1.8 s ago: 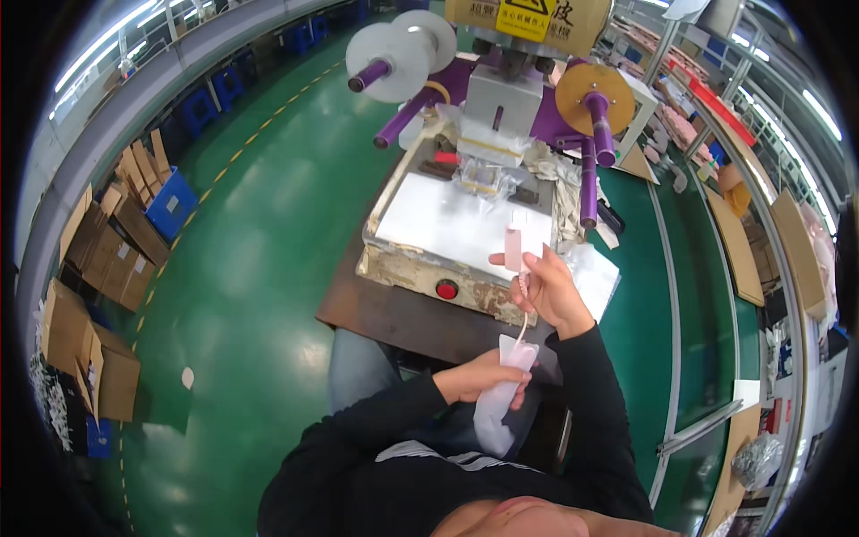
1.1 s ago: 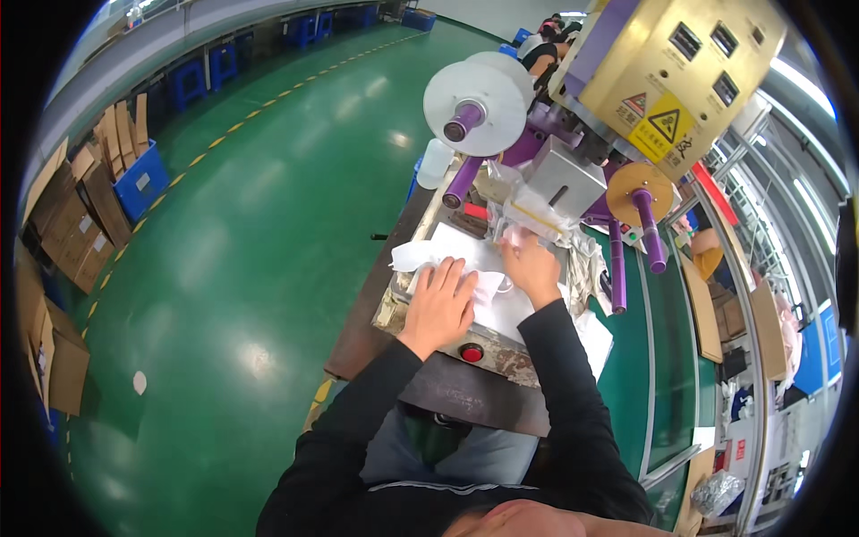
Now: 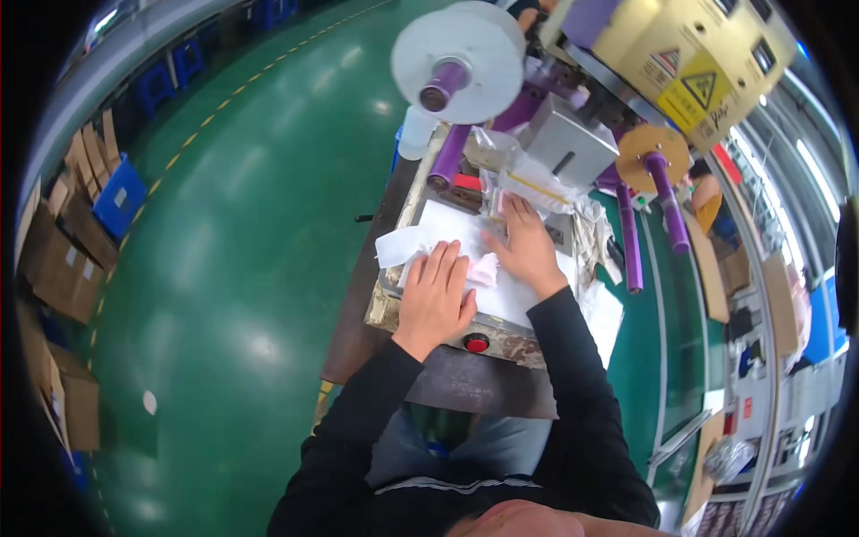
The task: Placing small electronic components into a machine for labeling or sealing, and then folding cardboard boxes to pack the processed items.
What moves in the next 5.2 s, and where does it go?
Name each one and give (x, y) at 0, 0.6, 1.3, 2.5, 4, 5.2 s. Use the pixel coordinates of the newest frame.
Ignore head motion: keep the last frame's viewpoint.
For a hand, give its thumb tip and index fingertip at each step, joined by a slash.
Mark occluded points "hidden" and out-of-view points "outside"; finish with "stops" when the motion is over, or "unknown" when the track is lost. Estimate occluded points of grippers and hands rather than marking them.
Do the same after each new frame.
pink power adapter with bagged cable: (481, 268) (474, 261) (510, 211) stops
left hand: (469, 291)/(464, 259) (458, 283)/(455, 255) (389, 290)/(370, 282) (390, 291)/(371, 282) (387, 299)/(372, 283) (388, 299)/(372, 283)
right hand: (487, 235)/(510, 197) (483, 231)/(501, 200) (528, 341)/(562, 322) (533, 340)/(565, 321) (535, 341)/(566, 322) (544, 343)/(569, 324)

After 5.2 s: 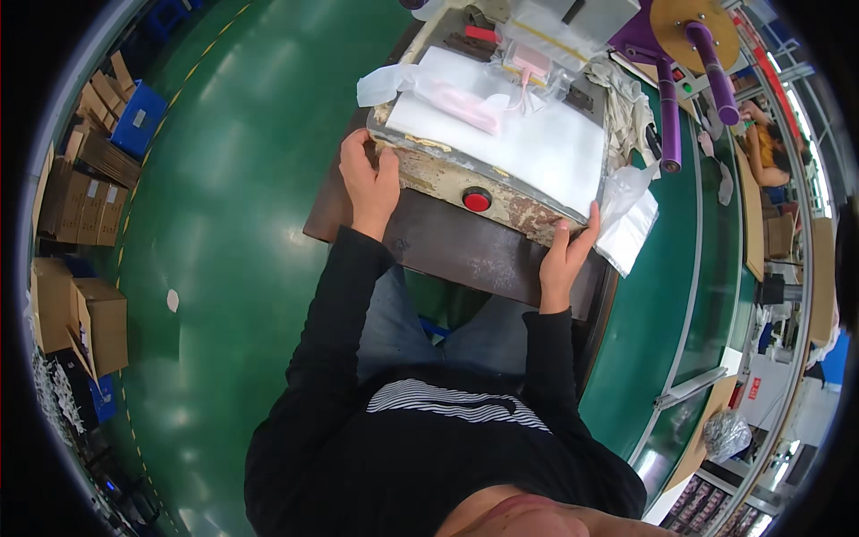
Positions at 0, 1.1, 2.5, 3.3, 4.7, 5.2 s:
pink power adapter with bagged cable: (530, 63) (531, 77) (713, 346) (684, 464) stops
left hand: (388, 150)/(372, 134) (394, 161)/(375, 141) (632, 368)/(683, 377) (468, 103)/(454, 104) outside unknown
right hand: (564, 222)/(595, 206) (530, 93)/(536, 63) (684, 407)/(739, 354) (717, 356)/(725, 354) (729, 346)/(735, 336) (659, 336)/(667, 303)

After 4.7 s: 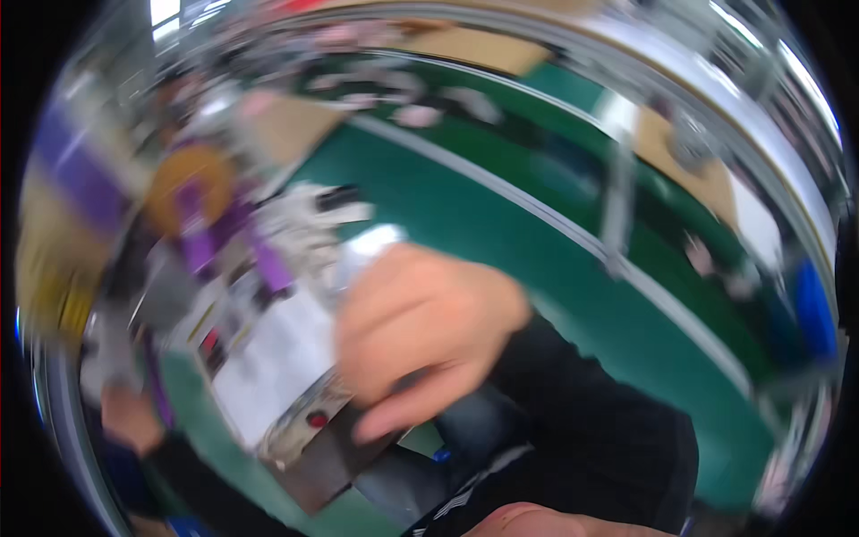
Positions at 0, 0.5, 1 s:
right hand: (374, 428)/(385, 395) (370, 454)/(337, 445) (384, 502)/(354, 503)

